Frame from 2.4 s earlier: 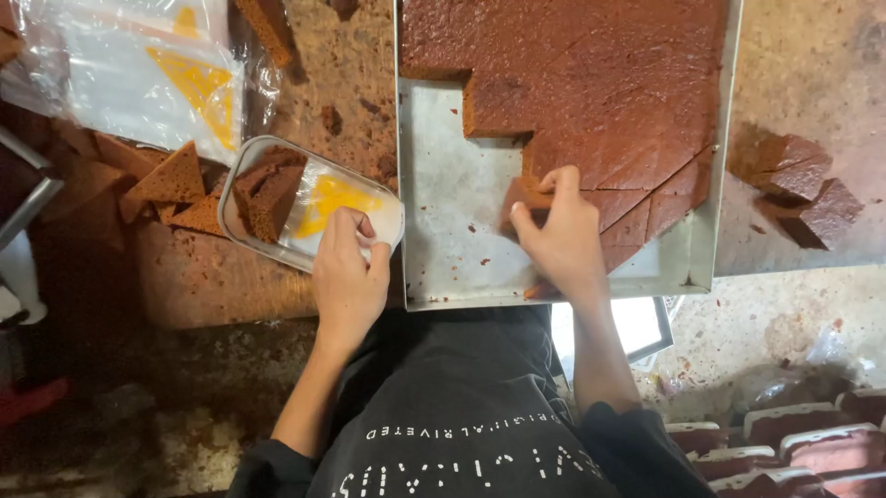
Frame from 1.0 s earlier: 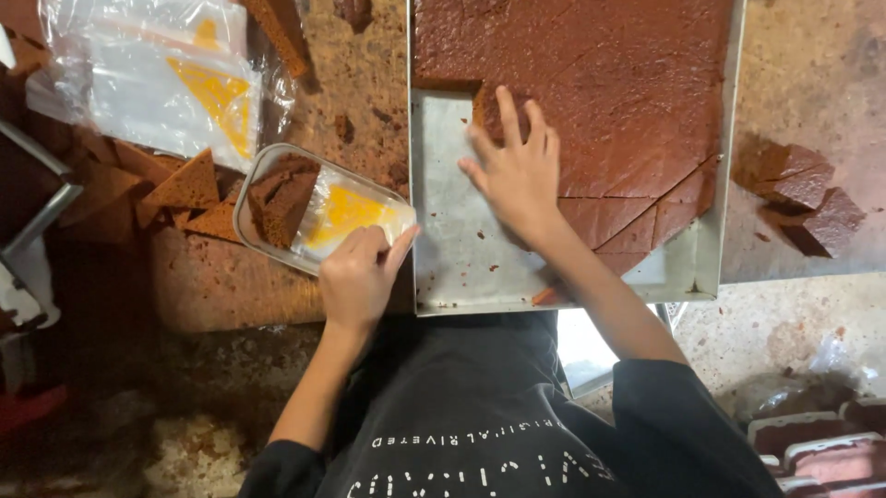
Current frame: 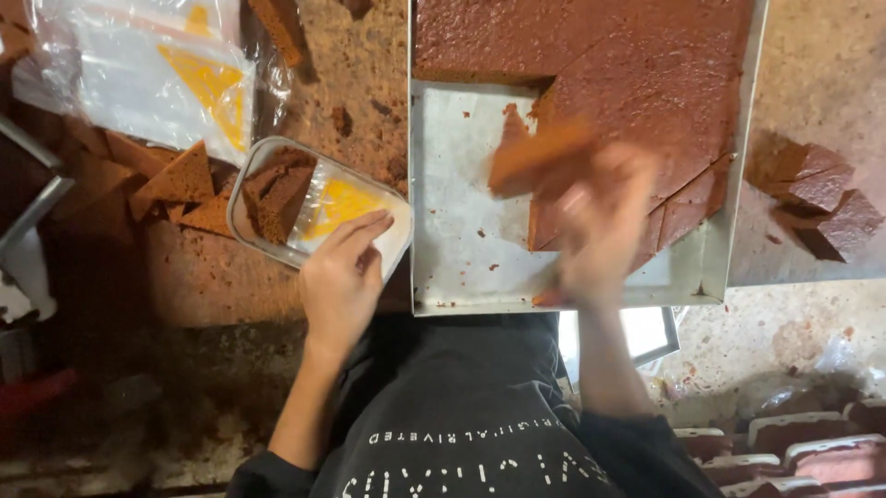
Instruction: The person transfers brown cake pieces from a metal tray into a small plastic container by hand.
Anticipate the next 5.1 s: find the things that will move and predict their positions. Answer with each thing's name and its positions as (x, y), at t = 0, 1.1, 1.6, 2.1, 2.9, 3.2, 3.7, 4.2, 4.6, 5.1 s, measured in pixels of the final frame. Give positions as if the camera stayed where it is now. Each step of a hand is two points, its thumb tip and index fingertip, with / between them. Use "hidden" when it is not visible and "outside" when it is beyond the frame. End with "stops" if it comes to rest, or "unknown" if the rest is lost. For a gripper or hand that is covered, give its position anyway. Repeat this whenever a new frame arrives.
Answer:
triangular brown cake piece: (514, 129) (501, 129) (454, 176) (468, 204) (480, 300) hidden hidden hidden hidden hidden
triangular brown cake piece: hidden (581, 236) (581, 236) (581, 236) (581, 236) (582, 236) (582, 235) (621, 213) (559, 199) (433, 251)
triangular brown cake piece: hidden (554, 220) (554, 220) (554, 220) (554, 220) (554, 220) (551, 221) (587, 218) (483, 222) (483, 222)
clear plastic bag with yellow print: hidden hidden (344, 213) (347, 215) (489, 326) hidden hidden hidden hidden hidden
left hand: (371, 247)/(394, 231) (419, 234)/(377, 265) (394, 229)/(377, 253) (375, 254)/(391, 219) (478, 356)/(513, 333) (409, 243)/(397, 230) (412, 263)/(395, 261) (368, 264)/(357, 262) (372, 270)/(392, 250) (410, 240)/(408, 192)
right hand: (571, 191)/(608, 159) (469, 175)/(494, 118) (444, 196)/(466, 169) (479, 229)/(498, 181) (476, 296)/(453, 280) (578, 205)/(660, 142) (523, 254)/(519, 225) (585, 215)/(622, 219) (560, 226)/(607, 217) (464, 289)/(452, 275)

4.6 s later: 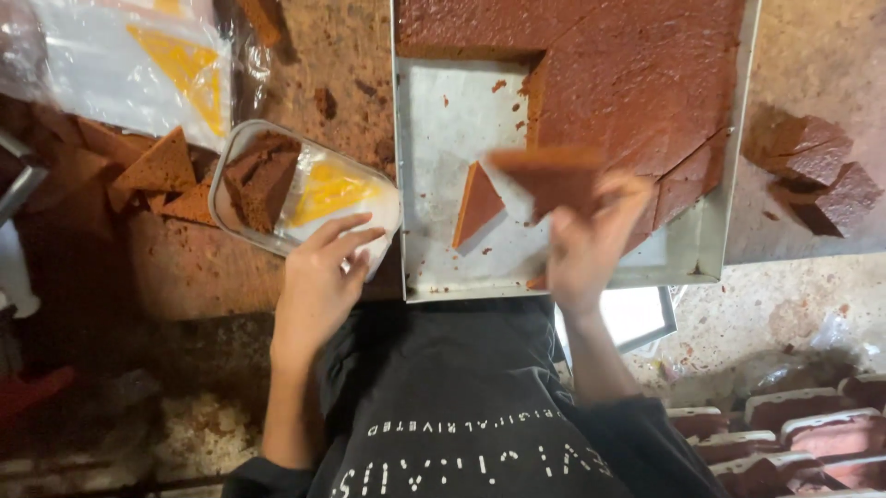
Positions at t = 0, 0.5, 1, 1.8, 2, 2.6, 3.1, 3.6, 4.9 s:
triangular brown cake piece: (554, 177) (424, 233) (428, 219) (447, 248) hidden hidden hidden hidden hidden
triangular brown cake piece: (479, 205) (479, 205) (479, 205) (479, 205) (479, 205) (478, 194) (414, 190) hidden hidden
triangular brown cake piece: hidden hidden hidden hidden (571, 157) (571, 157) (571, 157) hidden (419, 235)
clear plastic bag with yellow print: (341, 198) (333, 193) (373, 198) (449, 258) hidden hidden hidden hidden hidden
clear plastic bag with yellow print: hidden hidden hidden (336, 206) (334, 202) (340, 193) (420, 199) hidden hidden
clear plastic bag with yellow print: hidden hidden hidden hidden hidden hidden (325, 203) (334, 203) (355, 155)
left hand: (364, 256)/(384, 234) (401, 223)/(396, 172) (403, 225)/(423, 179) (477, 328)/(513, 299) (396, 228)/(388, 210) (353, 231)/(346, 241) (426, 264)/(454, 236) (391, 232)/(386, 237) (396, 238)/(400, 186)
right hand: (555, 205)/(602, 194) (457, 271)/(444, 257) (444, 238)/(438, 228) (478, 272)/(458, 239) (651, 133)/(775, 97) (479, 208)/(487, 181) (436, 235)/(461, 204) (496, 162)/(495, 100) (410, 268)/(424, 235)

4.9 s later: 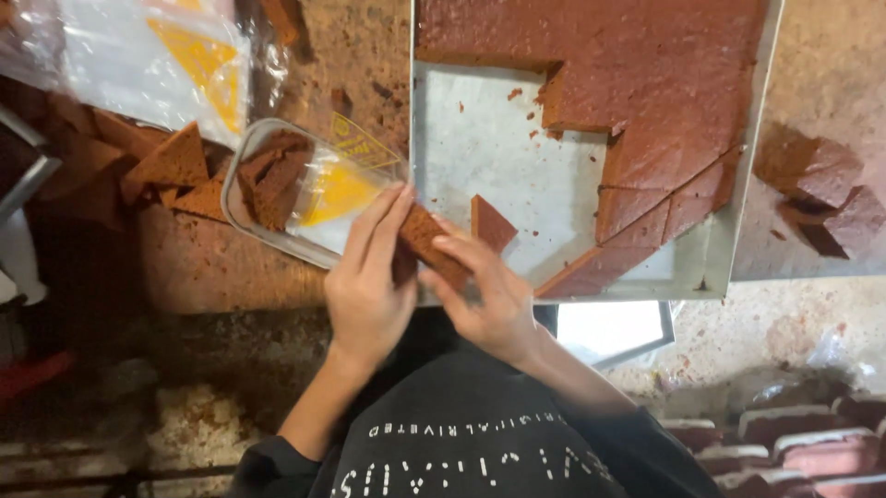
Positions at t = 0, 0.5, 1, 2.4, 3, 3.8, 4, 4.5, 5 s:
triangular brown cake piece: (431, 241) (495, 254) hidden hidden hidden hidden hidden hidden hidden
triangular brown cake piece: (462, 44) (462, 44) (462, 44) (462, 44) (450, 26) (503, 87) (523, 110) (459, 200) hidden
triangular brown cake piece: (436, 24) (436, 24) (436, 24) (436, 24) (419, 13) (471, 67) (496, 95) stops
clear plastic bag with yellow print: (371, 159) (487, 264) hidden hidden hidden hidden hidden hidden hidden
clear plastic bag with yellow print: hidden (342, 209) (342, 199) (517, 6) hidden hidden hidden hidden hidden
clear plastic bag with yellow print: hidden hidden hidden (336, 200) (344, 198) (350, 206) (346, 195) (466, 212) hidden
left hand: (406, 242)/(413, 191) (457, 302)/(470, 284) (391, 221)/(369, 241) (410, 237)/(419, 224) (398, 238)/(392, 227) (370, 240)/(384, 223) (379, 238)/(392, 194) (494, 296)/(530, 272) (411, 222)/(374, 252)
right hand: (419, 273)/(435, 240) (492, 252)/(467, 229) (458, 228)/(486, 210) (566, 83)/(596, 57) (426, 32)/(402, 22) unknown

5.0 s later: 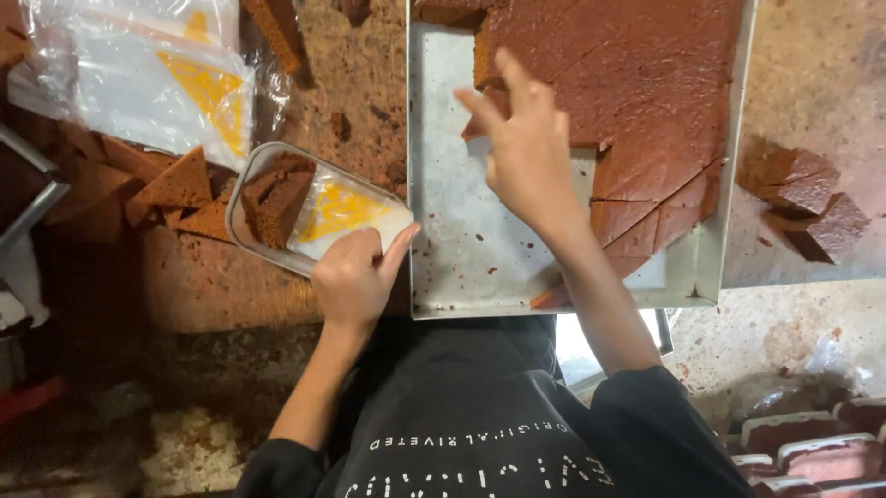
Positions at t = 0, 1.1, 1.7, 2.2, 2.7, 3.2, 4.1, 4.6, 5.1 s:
triangular brown cake piece: (485, 118) (450, 246) hidden hidden hidden hidden hidden hidden hidden
triangular brown cake piece: (527, 66) (527, 66) (517, 52) (525, 39) (516, 139) (427, 243) hidden hidden hidden
triangular brown cake piece: (496, 41) (496, 41) (490, 46) (491, 34) (508, 89) (530, 166) (509, 147) (508, 156) (518, 180)
clear plastic bag with yellow print: (350, 214) (462, 269) hidden hidden hidden hidden hidden hidden hidden
clear plastic bag with yellow print: hidden (343, 224) (348, 217) (350, 216) (350, 218) (375, 212) hidden hidden hidden
left hand: (411, 235)/(376, 265) (457, 309)/(475, 274) (405, 250)/(390, 251) (383, 252)/(374, 260) (372, 253)/(398, 233) (421, 232)/(427, 181) (409, 243)/(369, 265) (365, 251)/(355, 260) (372, 251)/(371, 254)
right hand: (513, 134)/(467, 97) (461, 221)/(441, 199) (461, 77)/(497, 50) (459, 86)/(493, 59) (520, 166)/(537, 133) (447, 280)/(437, 241) (492, 147)/(533, 111) (494, 174)/(527, 142) (537, 197)/(555, 173)

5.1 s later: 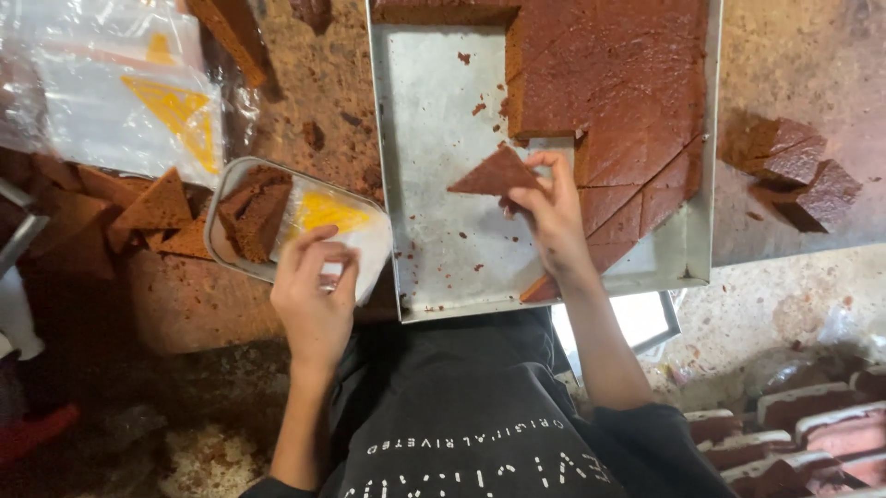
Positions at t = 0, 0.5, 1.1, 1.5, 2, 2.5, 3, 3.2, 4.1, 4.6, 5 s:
triangular brown cake piece: (497, 176) (397, 246) hidden hidden hidden hidden hidden hidden hidden hidden hidden
triangular brown cake piece: hidden hidden hidden hidden (413, 128) (464, 223) (459, 213) (445, 216) (384, 249) (389, 263) (375, 264)
triangular brown cake piece: hidden hidden hidden hidden (482, 5) (503, 123) (491, 135) stops
triangular brown cake piece: hidden hidden hidden hidden (469, 54) (484, 134) (484, 166) stops
clear plastic bag with yellow print: (336, 221) (340, 176) hidden hidden hidden hidden hidden hidden hidden hidden hidden
clear plastic bag with yellow print: hidden hidden (319, 225) (328, 211) (334, 211) (333, 213) (334, 220) (330, 217) (317, 214) (315, 213) (308, 215)
left hand: (355, 258)/(353, 261) (390, 238)/(393, 198) (398, 271)/(398, 252) (342, 246)/(350, 241) (353, 239)/(356, 244) (371, 241)/(354, 238) (392, 252)/(351, 276) (383, 253)/(366, 256) (366, 258)/(376, 208) (350, 258)/(355, 211) (357, 265)/(355, 206)
right hand: (515, 192)/(532, 165) (410, 277)/(394, 255) outside (376, 11)/outside (400, 118)/(427, 110) (450, 152)/(458, 122) (455, 238)/(459, 215) (462, 235)/(455, 210) (396, 274)/(379, 251) (418, 290)/(409, 273) (397, 290)/(386, 276)

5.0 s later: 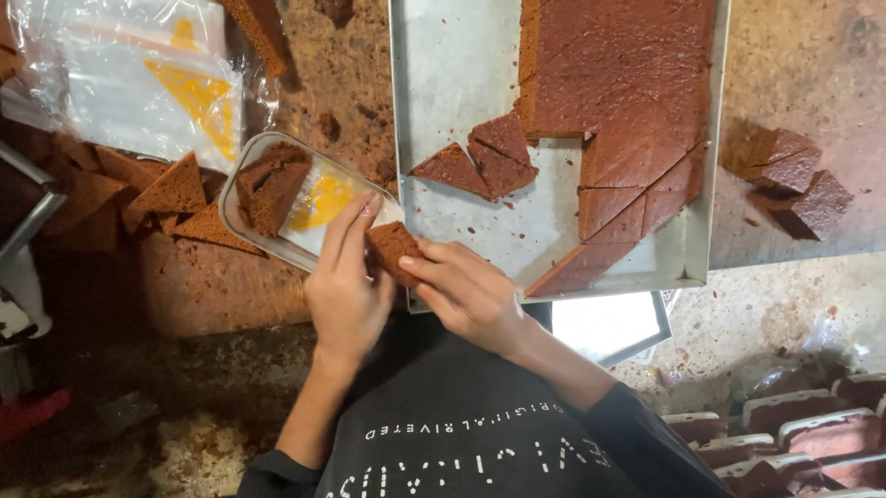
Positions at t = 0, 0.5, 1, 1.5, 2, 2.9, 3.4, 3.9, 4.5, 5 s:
triangular brown cake piece: (396, 252) (450, 228) hidden hidden hidden hidden hidden hidden hidden hidden
triangular brown cake piece: (451, 169) (451, 169) (451, 169) (469, 174) (482, 180) (468, 197) (484, 201) (491, 184) (493, 193) (484, 197)
clear plastic bag with yellow print: (332, 202) (454, 241) hidden hidden hidden hidden hidden hidden hidden hidden
left hand: (374, 253)/(376, 196) (463, 310)/(482, 284) (403, 247)/(393, 242) (392, 249)/(379, 251) (380, 239)/(366, 245) (403, 255)/(388, 254) (361, 237)/(348, 257) (402, 250)/(386, 247) (420, 286)/(386, 245) (365, 247)/(352, 245)
right hand: (413, 278)/(405, 263) (444, 242)/(449, 199) (445, 177)/(447, 119) (457, 190)/(459, 161) (482, 187)/(511, 170) (473, 204)/(497, 186) (501, 205)/(517, 186) (501, 202)/(519, 182) (511, 207)/(529, 189) (490, 213)/(511, 190)

